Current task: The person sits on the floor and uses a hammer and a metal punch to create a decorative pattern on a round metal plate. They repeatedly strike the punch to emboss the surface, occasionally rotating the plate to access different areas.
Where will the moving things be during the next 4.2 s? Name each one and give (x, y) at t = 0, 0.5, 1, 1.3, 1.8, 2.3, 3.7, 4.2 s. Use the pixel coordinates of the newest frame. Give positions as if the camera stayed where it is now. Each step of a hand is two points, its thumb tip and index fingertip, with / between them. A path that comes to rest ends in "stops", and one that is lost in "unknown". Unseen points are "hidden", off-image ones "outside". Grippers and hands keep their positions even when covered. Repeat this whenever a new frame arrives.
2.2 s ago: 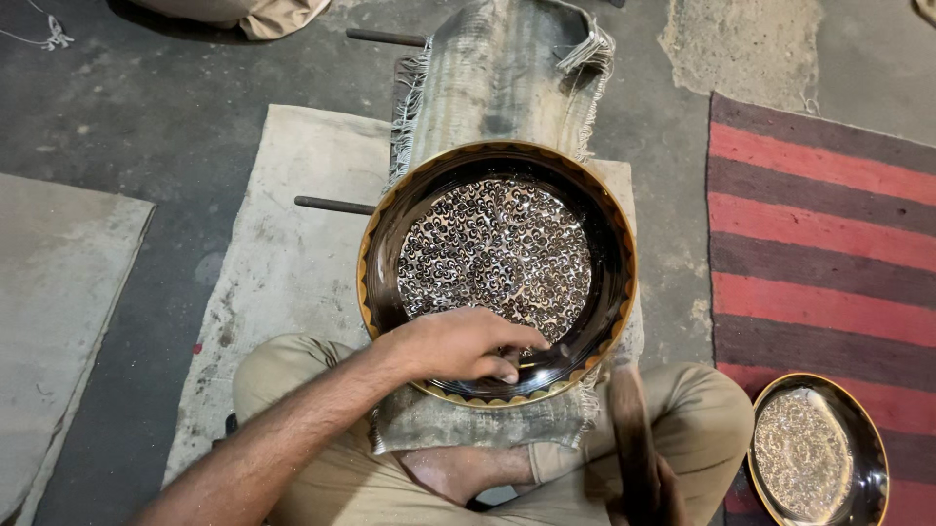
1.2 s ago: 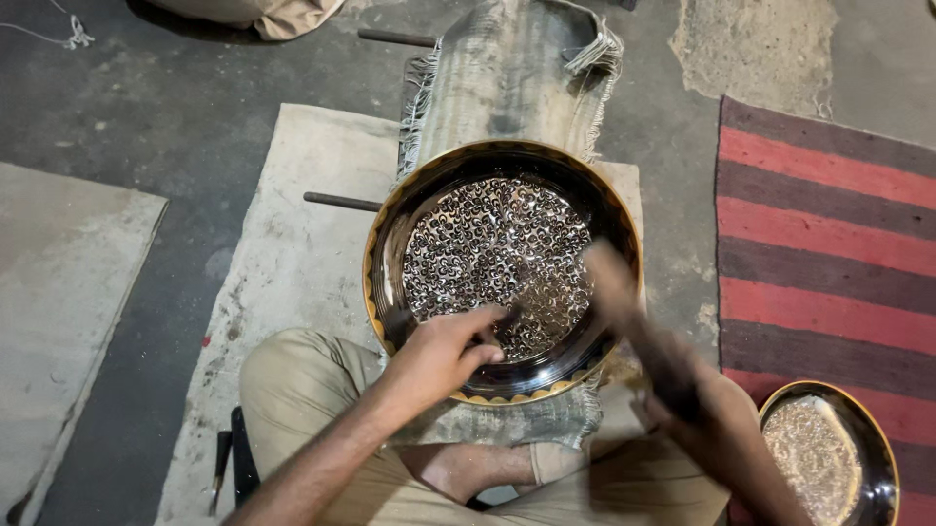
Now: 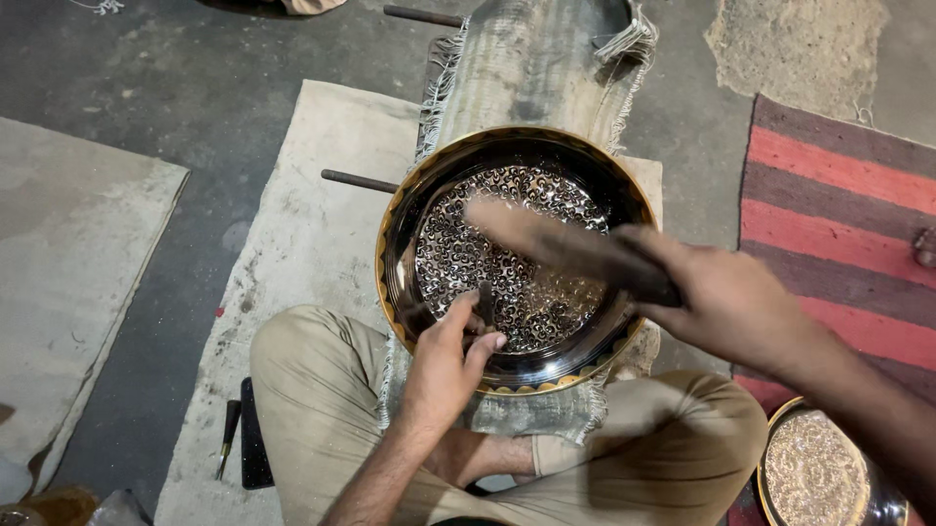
wooden stick mallet: (603, 259) (600, 257) (597, 267) (607, 255) (603, 259) (667, 290) (661, 445) (634, 380)
small metal punch: (483, 308) (486, 309) (479, 318) (476, 322) (478, 326) (520, 315) stops
left hand: (500, 336)/(480, 293) (501, 335)/(482, 294) (501, 340)/(475, 314) (506, 339)/(475, 327) (509, 340)/(478, 331) (530, 340)/(521, 296) (514, 346)/(521, 306) (509, 342)/(514, 304)
right hand: (625, 305)/(613, 231) (624, 301)/(601, 229) (631, 290)/(586, 228) (636, 267)/(603, 226) (636, 281)/(596, 225) (683, 337)/(679, 264) (640, 483)/(672, 432) (636, 420)/(656, 363)

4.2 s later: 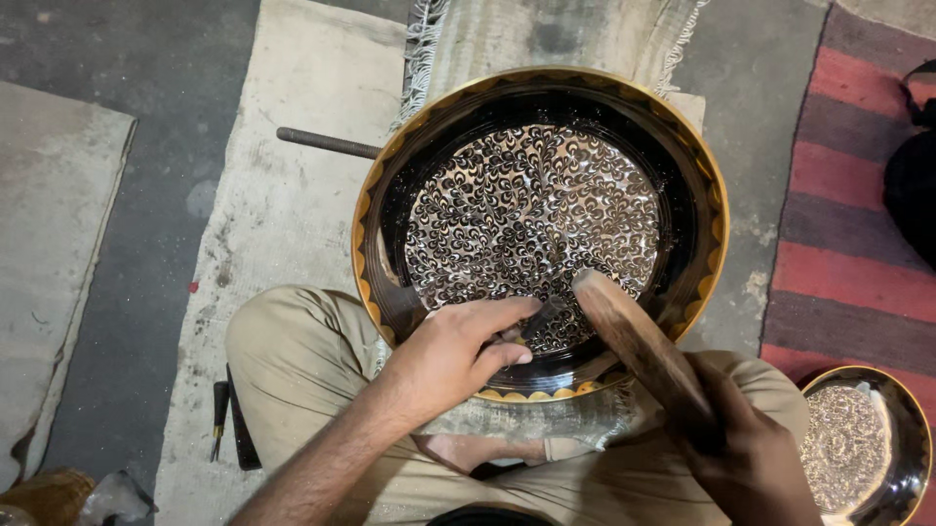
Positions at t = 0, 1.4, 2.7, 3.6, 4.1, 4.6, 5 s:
wooden stick mallet: (670, 380) (705, 343) (637, 257) (672, 293) (742, 317) (703, 400) (780, 469)
small metal punch: (532, 319) (545, 329) (480, 324) (512, 318) (537, 333) (558, 358) (567, 373)
left hand: (526, 355)/(532, 305) (534, 359)/(550, 312) (503, 352)/(478, 324) (520, 351)/(506, 298) (534, 365)/(534, 313) (547, 385)/(572, 340) (546, 394)/(584, 361)
right hand: (670, 427)/(698, 362) (698, 413)/(721, 349) (690, 319)/(663, 249) (702, 328)/(699, 266) (728, 399)/(753, 344) (702, 436)/(746, 377) (668, 486)/(716, 445)

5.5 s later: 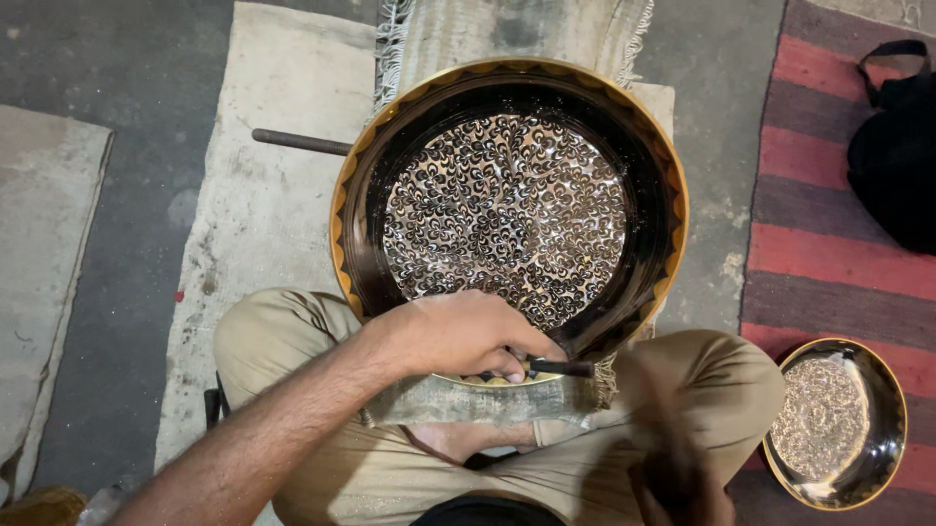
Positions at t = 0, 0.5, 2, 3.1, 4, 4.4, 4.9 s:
wooden stick mallet: (665, 438) (690, 411) (720, 281) (696, 315) (672, 425) (668, 448) (695, 428)
small metal punch: (556, 367) (526, 301) (543, 308) (540, 308) (572, 355) (569, 353) (559, 343)
left hand: (525, 384)/(570, 363) (518, 335)/(541, 284) (537, 337)/(547, 288) (541, 339)/(545, 287) (539, 372)/(581, 342) (540, 374)/(583, 347) (531, 359)/(571, 331)
right hand: (635, 472)/(677, 433) (627, 442)/(667, 417) (680, 351)/(709, 295) (712, 354)/(718, 291) (667, 455)/(704, 430) (647, 470)/(687, 440) (640, 448)/(681, 400)

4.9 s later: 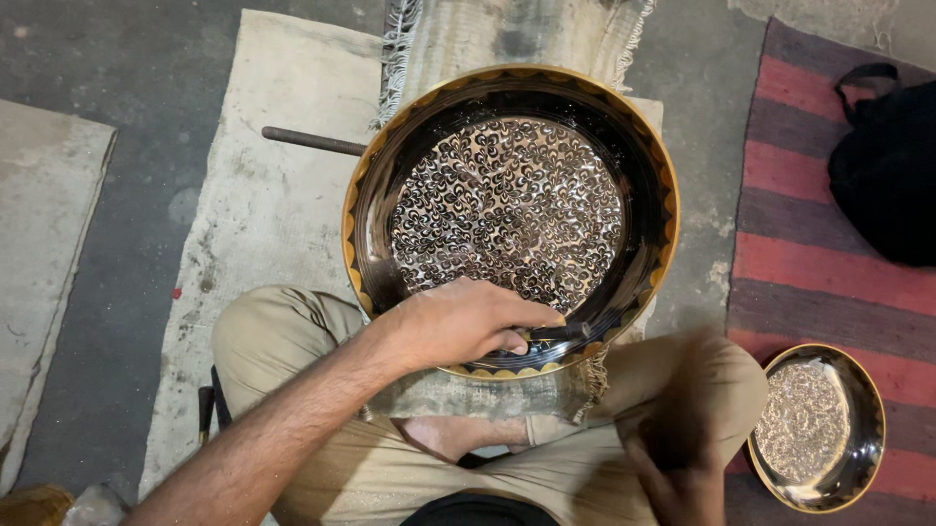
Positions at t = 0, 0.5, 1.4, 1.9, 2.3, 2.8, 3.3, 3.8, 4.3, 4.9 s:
wooden stick mallet: (680, 421) (687, 278) (642, 258) (626, 228) (607, 231) (601, 222) (625, 212) (652, 220) (697, 335) (718, 423)
small metal punch: (551, 333) (516, 298) (498, 293) (487, 291) (472, 304) (472, 306) (479, 305) (508, 294) (554, 315) (557, 312)
left hand: (525, 349)/(563, 322) (514, 323)/(518, 278) (510, 316)/(492, 274) (507, 316)/(484, 291) (505, 316)/(474, 313) (507, 317)/(472, 317) (511, 320)/(479, 314) (525, 321)/(506, 288) (547, 339)/(565, 298) (543, 341)/(570, 297)
right hand: (628, 441)/(667, 395) (677, 334)/(695, 277) (688, 283)/(663, 219) (678, 266)/(640, 191) (675, 252)/(624, 193) (663, 259)/(610, 194) (666, 266)/(646, 169) (694, 281)/(675, 208) (697, 384)/(715, 330) (653, 463)/(694, 430)

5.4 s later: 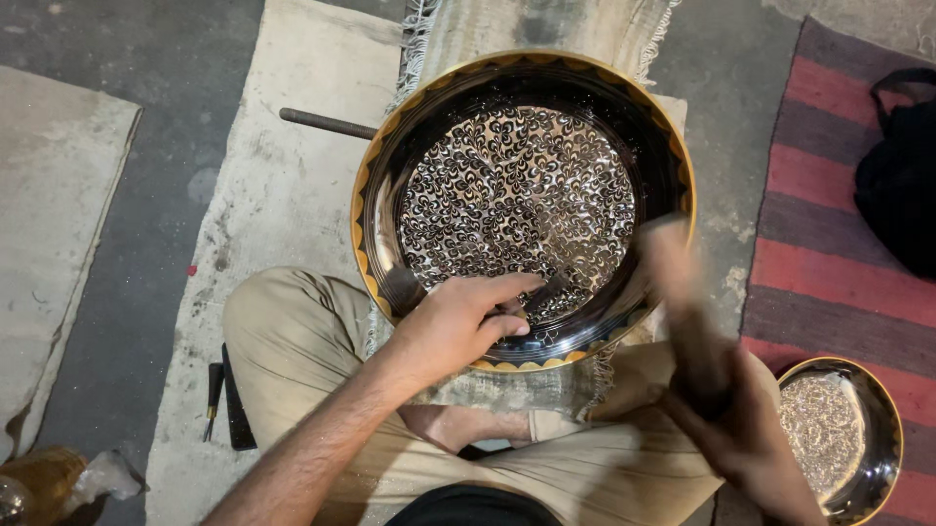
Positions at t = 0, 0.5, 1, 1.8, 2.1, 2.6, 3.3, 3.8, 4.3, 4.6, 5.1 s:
wooden stick mallet: (695, 343) (695, 276) (644, 242) (640, 161) (643, 254) (718, 289) (697, 440) (659, 364) (630, 250) (625, 245) (678, 174)
small metal punch: (535, 298) (540, 295) (484, 284) (477, 285) (498, 288) (543, 294) (561, 360) (466, 292) (464, 291) (447, 295) (400, 273)
left hand: (525, 329)/(541, 281) (528, 324)/(538, 280) (499, 313)/(482, 279) (503, 313)/(477, 291) (513, 316)/(496, 275) (531, 332)/(543, 285) (527, 371)/(568, 351) (487, 319)/(464, 291) (484, 313)/(458, 277) (478, 313)/(449, 298) (440, 299)/(412, 265)
right hand: (665, 402)/(681, 342) (676, 340)/(693, 303) (666, 286)/(651, 210) (637, 252)/(622, 171) (676, 286)/(661, 222) (695, 368)/(704, 336) (648, 462)/(681, 428) (659, 404)/(682, 348) (657, 287)/(632, 192) (676, 288)/(647, 204) (672, 244)/(707, 169)

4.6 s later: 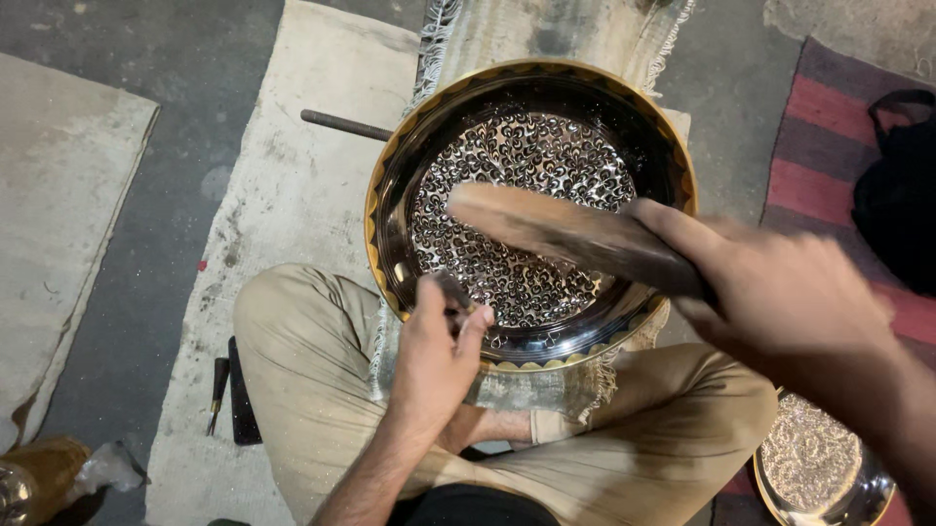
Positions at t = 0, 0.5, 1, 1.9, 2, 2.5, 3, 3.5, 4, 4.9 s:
wooden stick mallet: (629, 251) (681, 185) (716, 189) (680, 279) (683, 268) (686, 292) (724, 348) (725, 396) (694, 473) (681, 399)
small metal punch: (455, 295) (411, 273) (529, 290) (518, 295) (514, 296) (525, 294) (566, 309) (574, 327) (574, 367) (562, 322)
left hand: (484, 314)/(456, 299) (449, 299)/(423, 265) (539, 325)/(530, 273) (533, 321)/(518, 273) (530, 319)/(511, 280) (539, 317)/(527, 269) (560, 341)/(579, 293) (556, 353)/(589, 314) (544, 375)/(595, 366) (541, 345)/(571, 314)
right hand: (678, 293)/(651, 212) (674, 252)/(709, 181) (697, 252)/(754, 185) (705, 327)/(709, 241) (725, 323)/(703, 241) (729, 333)/(721, 249) (711, 399)/(729, 342) (677, 428)/(716, 371) (638, 469)/(690, 448) (670, 421)/(710, 389)

